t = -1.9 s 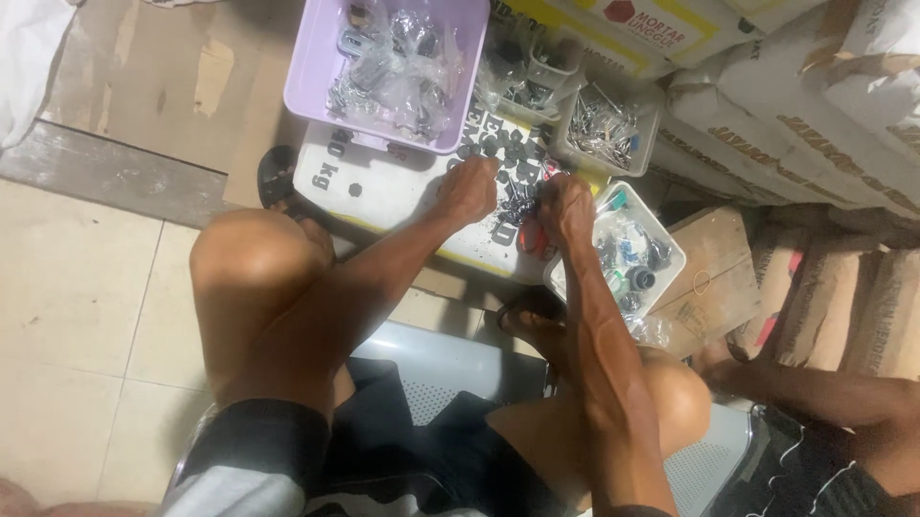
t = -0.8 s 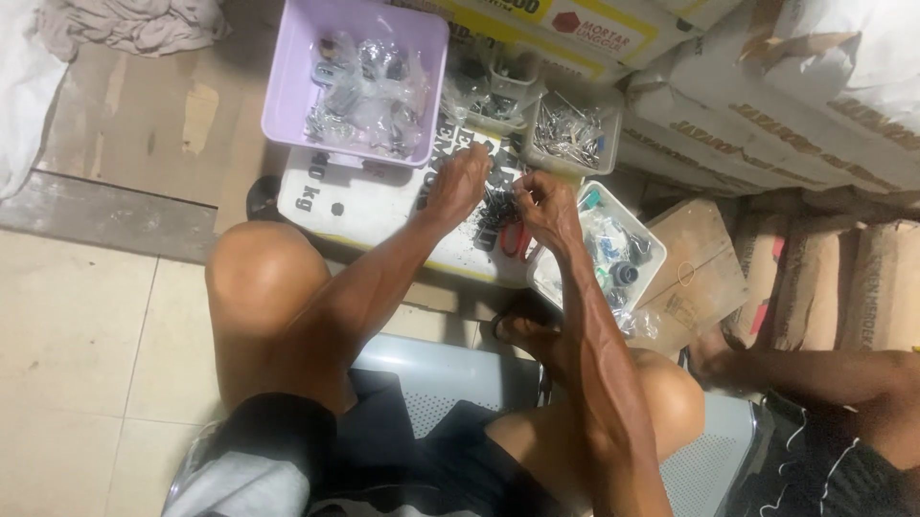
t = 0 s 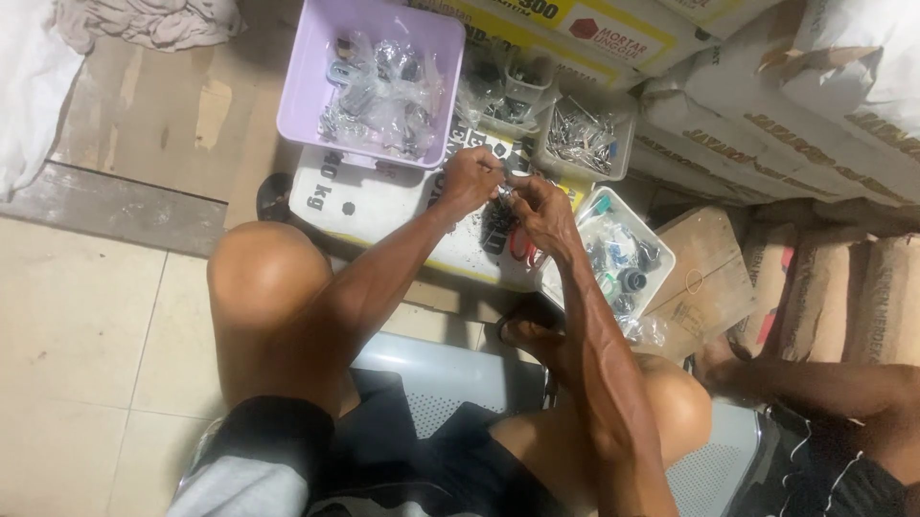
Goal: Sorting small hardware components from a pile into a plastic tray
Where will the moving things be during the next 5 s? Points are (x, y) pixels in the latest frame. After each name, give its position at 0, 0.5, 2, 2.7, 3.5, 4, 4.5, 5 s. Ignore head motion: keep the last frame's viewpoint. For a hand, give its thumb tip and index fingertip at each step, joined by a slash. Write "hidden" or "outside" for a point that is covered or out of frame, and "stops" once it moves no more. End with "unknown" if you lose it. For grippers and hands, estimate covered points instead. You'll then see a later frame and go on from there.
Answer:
small metal nail: (506, 187) (507, 187) (534, 184) hidden hidden hidden hidden hidden
small metal nail: hidden hidden hidden hidden (581, 160) (567, 161) (546, 151) hidden
left hand: (500, 172)/(502, 165) (494, 172)/(496, 165) (502, 166)/(505, 170) (502, 183)/(500, 166) (546, 147)/(546, 142) (546, 153)/(547, 149) (544, 146)/(548, 145) (536, 163)/(529, 157)
right hand: (512, 200)/(506, 182) (517, 193)/(508, 179) (529, 180)/(532, 180) (531, 182)/(542, 183) (593, 160)/(594, 159) (568, 158)/(563, 154) (551, 164)/(552, 129) (521, 213)/(523, 208)

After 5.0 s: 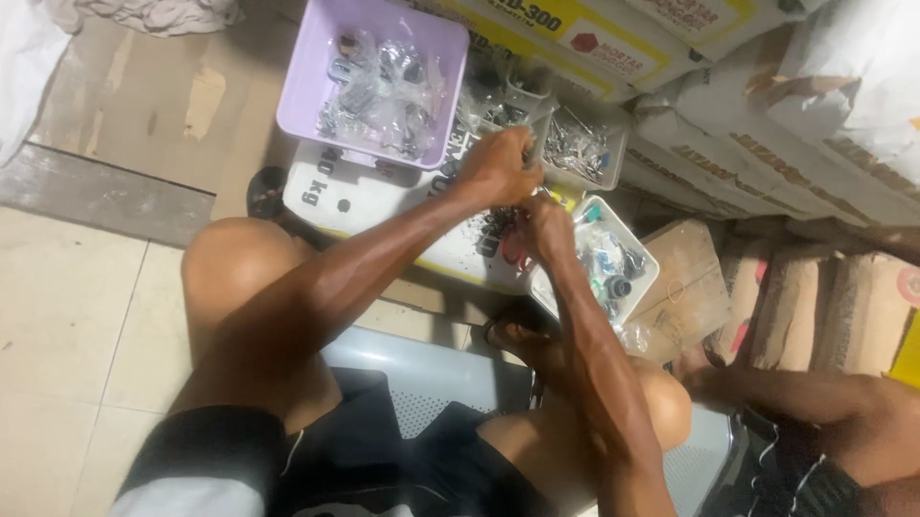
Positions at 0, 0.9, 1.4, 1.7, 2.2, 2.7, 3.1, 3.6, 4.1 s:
left hand: (537, 172)/(530, 166) (462, 203)/(461, 209) (496, 184)/(495, 183) (502, 180)/(498, 174) (523, 163)/(528, 158) (524, 166)/(526, 165) (530, 178)/(537, 177) (533, 159)/(538, 155) (504, 196)/(502, 194)
right hand: (517, 220)/(519, 215) (562, 213)/(560, 217) (558, 198)/(558, 196) (549, 190)/(550, 188) (537, 187)/(537, 191) (537, 191)/(535, 194) (533, 193)/(533, 196) (543, 175)/(554, 157) (515, 210)/(524, 205)

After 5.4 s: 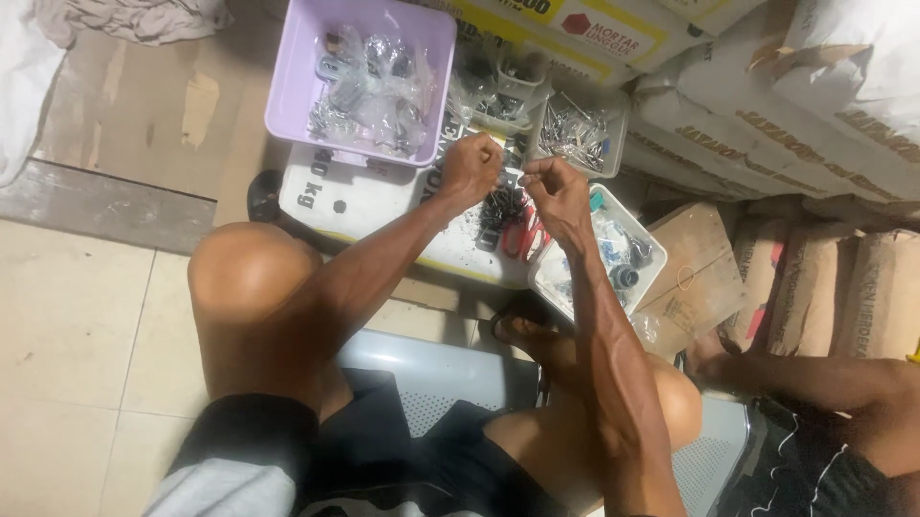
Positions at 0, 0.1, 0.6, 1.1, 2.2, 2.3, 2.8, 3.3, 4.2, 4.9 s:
left hand: (496, 153)/(501, 155) (495, 151)/(500, 152) (498, 151)/(503, 151) (514, 173)/(514, 174) (450, 216)/(451, 214) (452, 215)/(453, 213) (493, 173)/(496, 184) (505, 172)/(506, 175) (513, 191)/(499, 178) (466, 191)/(468, 185)
right hand: (527, 183)/(523, 170) (526, 181)/(521, 170) (518, 179)/(513, 169) (524, 175)/(525, 154) (487, 228)/(487, 230) (485, 230)/(484, 231) (512, 186)/(514, 175) (523, 189)/(527, 177) (515, 195)/(518, 191) (519, 204)/(514, 200)

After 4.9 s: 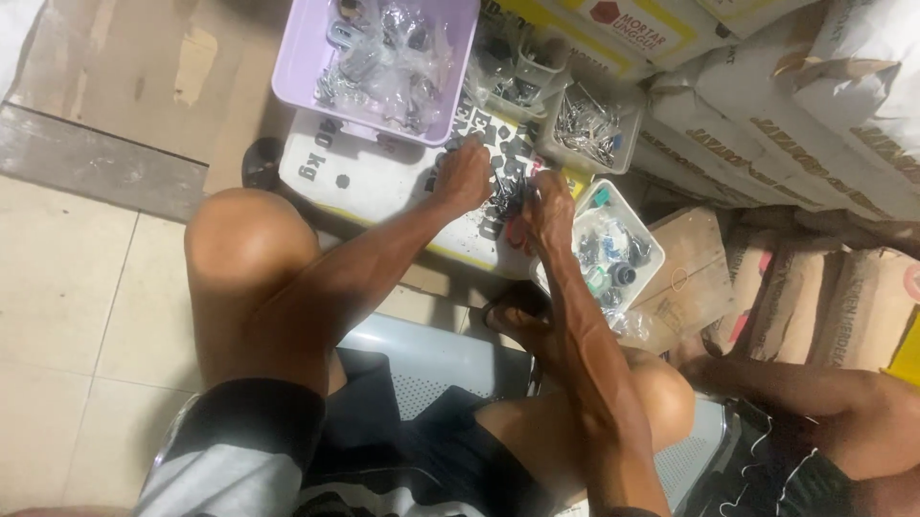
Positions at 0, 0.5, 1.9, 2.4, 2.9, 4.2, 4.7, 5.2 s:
small metal nail: hidden hidden hidden hidden hidden (525, 176) (531, 176) (554, 178)
left hand: (479, 174)/(481, 168) (487, 184)/(482, 180) (540, 164)/(527, 165) (495, 160)/(489, 150) (492, 161)/(490, 166) (517, 181)/(509, 177) (524, 164)/(514, 164) (485, 160)/(482, 156)
right hand: (531, 191)/(527, 188) (501, 204)/(504, 202) (534, 176)/(537, 164) (537, 189)/(540, 184) (522, 198)/(519, 185) (524, 178)/(527, 169) (527, 182)/(534, 177) (539, 181)/(552, 179)

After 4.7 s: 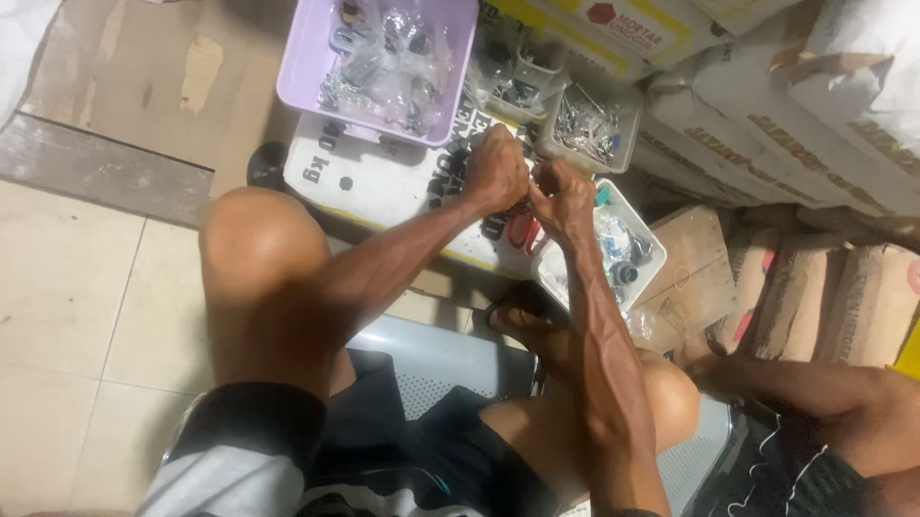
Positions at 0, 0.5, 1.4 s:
small metal nail: (530, 177) (553, 178) hidden
left hand: (523, 165)/(513, 166) (484, 163)/(481, 158) (487, 171)/(488, 173)
right hand: (527, 182)/(533, 178) (538, 182)/(551, 180) (509, 202)/(519, 188)

